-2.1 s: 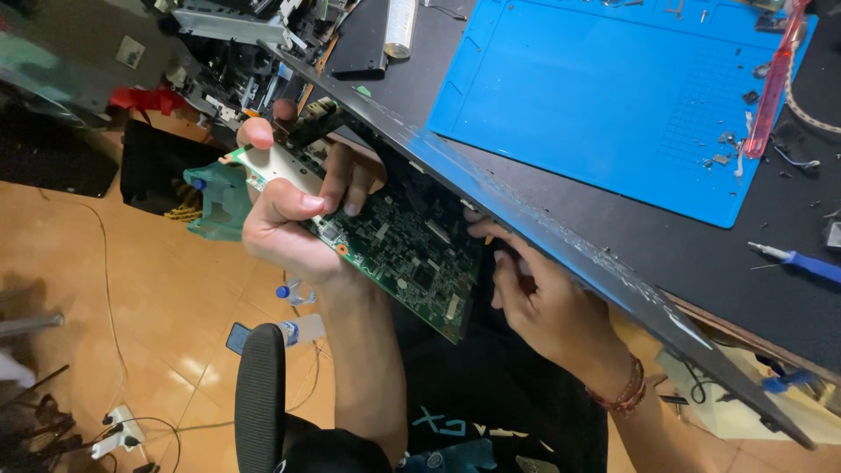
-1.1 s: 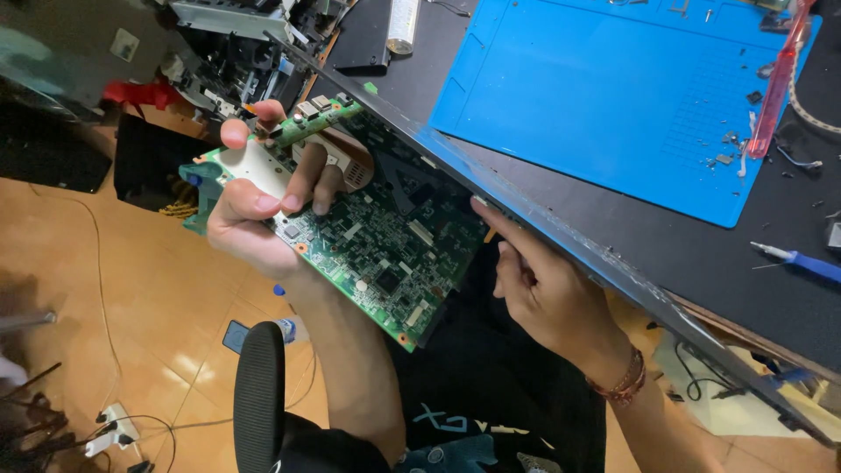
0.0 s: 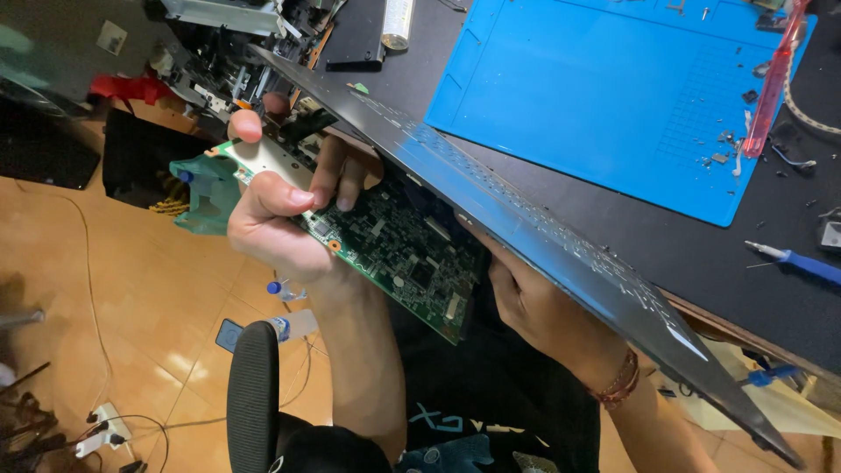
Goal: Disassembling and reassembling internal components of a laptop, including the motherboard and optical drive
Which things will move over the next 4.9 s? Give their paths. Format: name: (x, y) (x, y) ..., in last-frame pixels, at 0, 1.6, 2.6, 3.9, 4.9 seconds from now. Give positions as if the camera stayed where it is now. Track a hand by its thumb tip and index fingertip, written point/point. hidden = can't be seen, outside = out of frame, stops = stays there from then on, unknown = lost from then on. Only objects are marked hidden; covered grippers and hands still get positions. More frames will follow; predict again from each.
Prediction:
green laptop motherboard: (374, 234) (382, 183) (431, 32) outside (565, 6)
black laptop chassis: (532, 236) (598, 86) (602, 13) stops
left hand: (301, 200)/(253, 147) (324, 168)/(270, 110) (358, 37)/outside (538, 88)/outside (473, 78)/(508, 14)
right hand: (503, 256)/(467, 223) (720, 38)/outside (566, 115)/(577, 25) (684, 37)/(667, 27) (572, 110)/(587, 93)

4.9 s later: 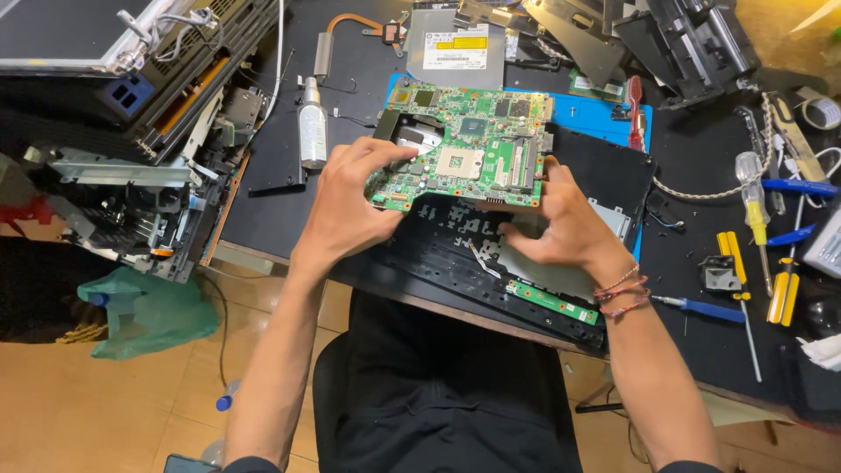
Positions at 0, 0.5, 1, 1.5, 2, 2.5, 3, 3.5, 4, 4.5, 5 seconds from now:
green laptop motherboard: (463, 145) (433, 69) (422, 64) (453, 123) (453, 137) (460, 147) stops
left hand: (396, 208)/(416, 155) (364, 175)/(385, 126) (359, 182)/(387, 150) (378, 203)/(396, 141) (387, 211)/(403, 157) (404, 212)/(407, 165) (409, 221)/(411, 171) (411, 216)/(409, 168) stops
right hand: (489, 225)/(498, 210) (496, 202)/(491, 195) (494, 201)/(492, 192) (495, 197)/(489, 185) (522, 178)/(512, 193) (517, 192)/(508, 198) (512, 193)/(509, 151) (511, 199)/(507, 160) (501, 215)/(496, 165) (500, 205)/(495, 174) (507, 197)/(497, 171)

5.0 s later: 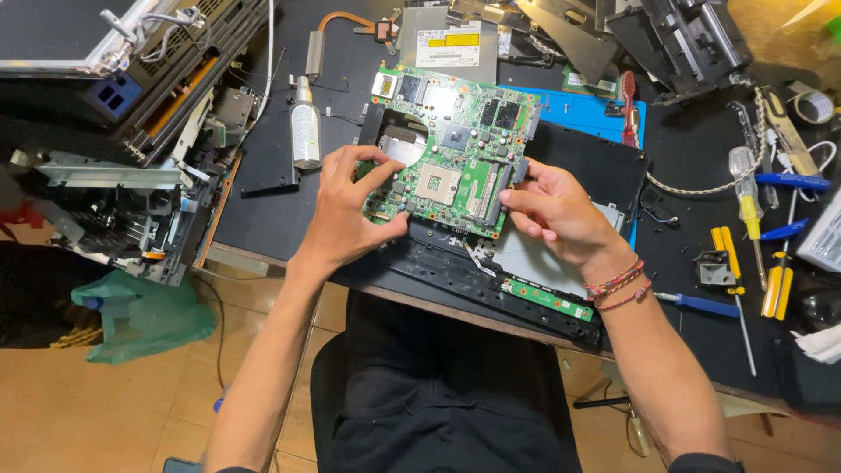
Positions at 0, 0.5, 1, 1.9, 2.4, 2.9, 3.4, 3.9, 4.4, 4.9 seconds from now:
green laptop motherboard: (449, 150) (455, 157) (448, 163) (448, 174) (450, 176) (452, 177) (450, 182) (452, 187) (450, 183) (422, 152)
left hand: (406, 214)/(402, 168) (410, 224)/(407, 176) (402, 230)/(402, 183) (403, 242)/(402, 196) (405, 248)/(404, 197) (448, 247)/(429, 158) (450, 232)/(429, 151) (447, 239)/(447, 143) (444, 230)/(446, 143) (432, 203)/(413, 109)
right hand: (500, 196)/(491, 170) (505, 197)/(503, 159) (496, 192)/(494, 135) (505, 200)/(505, 152) (499, 200)/(506, 141) (501, 201)/(507, 141) (503, 206)/(504, 152) (511, 205)/(513, 150) (514, 205)/(522, 139) (519, 192)/(531, 130)

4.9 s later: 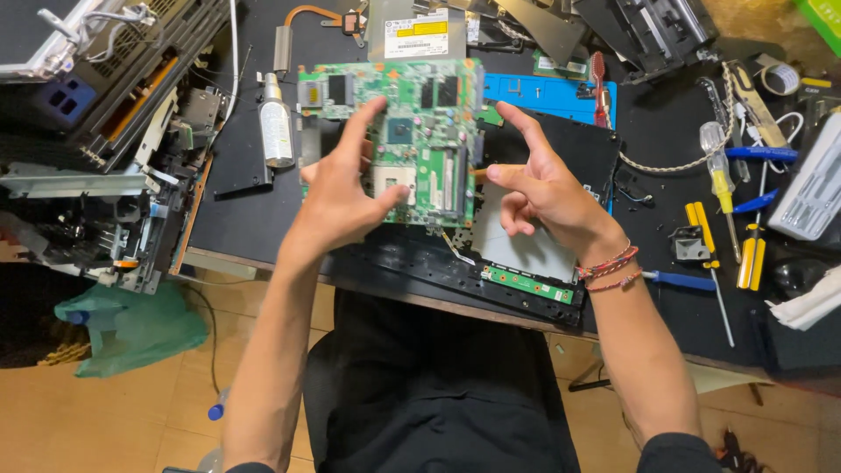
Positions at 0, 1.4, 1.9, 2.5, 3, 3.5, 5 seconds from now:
green laptop motherboard: (392, 142) (353, 151) (359, 155) (365, 158) (395, 164) (422, 185) (420, 193)
left hand: (405, 193)/(380, 98) (377, 193)/(336, 112) (383, 199)/(348, 119) (387, 202)/(352, 121) (407, 211)/(391, 126) (431, 220)/(432, 151) (367, 194)/(342, 152)
right hand: (492, 178)/(501, 114) (444, 251)/(438, 232) (456, 251)/(459, 245) (488, 251)/(476, 238) (505, 255)/(494, 242) (519, 240)/(512, 223) (494, 186)/(498, 148)

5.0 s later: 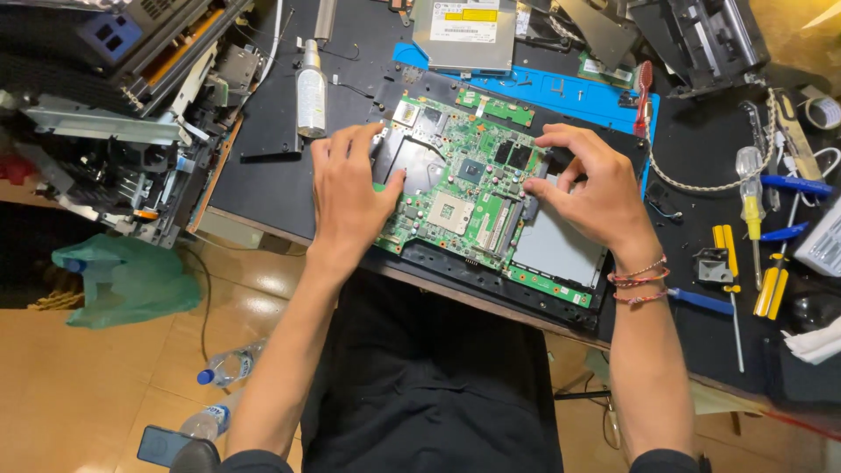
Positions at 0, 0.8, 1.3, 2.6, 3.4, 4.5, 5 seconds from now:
green laptop motherboard: (453, 179) (429, 165) (420, 161) (422, 164) (432, 158) (433, 129) (421, 158)
left hand: (398, 174)/(380, 127) (379, 158)/(362, 147) (370, 155)/(355, 146) (372, 149)/(359, 134) (380, 146)/(358, 146) (380, 121)/(352, 131) (368, 129)/(342, 133)
right hand: (529, 181)/(539, 143) (506, 216)/(506, 161) (502, 201)/(495, 185) (508, 193)/(497, 185) (513, 194)/(512, 183) (529, 152)/(529, 152) (585, 143)/(581, 135)

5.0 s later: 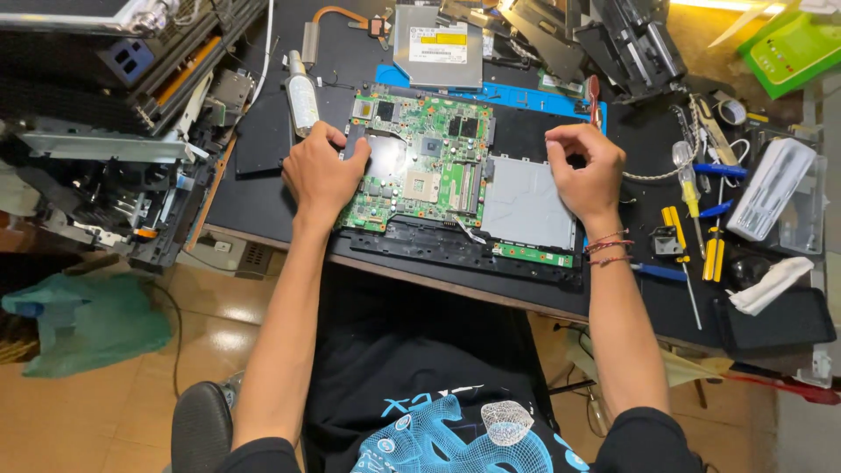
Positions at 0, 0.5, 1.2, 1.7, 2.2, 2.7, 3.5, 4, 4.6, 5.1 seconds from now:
green laptop motherboard: (420, 160) (417, 154) (422, 131) stops
silver optical drive: (438, 47) (438, 47) (438, 47) (436, 48) (432, 39) (415, 85) (535, 130) (537, 138) (540, 120) (541, 125)
left hand: (362, 143)/(338, 147) (362, 141)/(342, 143) (435, 104)/(412, 60) (427, 76)/(407, 57) (423, 55)/(395, 42) (384, 71)/(346, 16) (497, 99)/(497, 61) (495, 101)/(508, 74) (511, 108)/(536, 98) (517, 113)/(539, 105)
right hand: (553, 143)/(549, 136) (535, 148)/(533, 141) (474, 77)/(485, 52) (480, 59)/(487, 41) (480, 42)/(490, 21) (499, 42)/(498, 25) (609, 108)/(605, 73) (604, 121)/(611, 81) (587, 160)/(621, 71) (577, 168)/(623, 72)

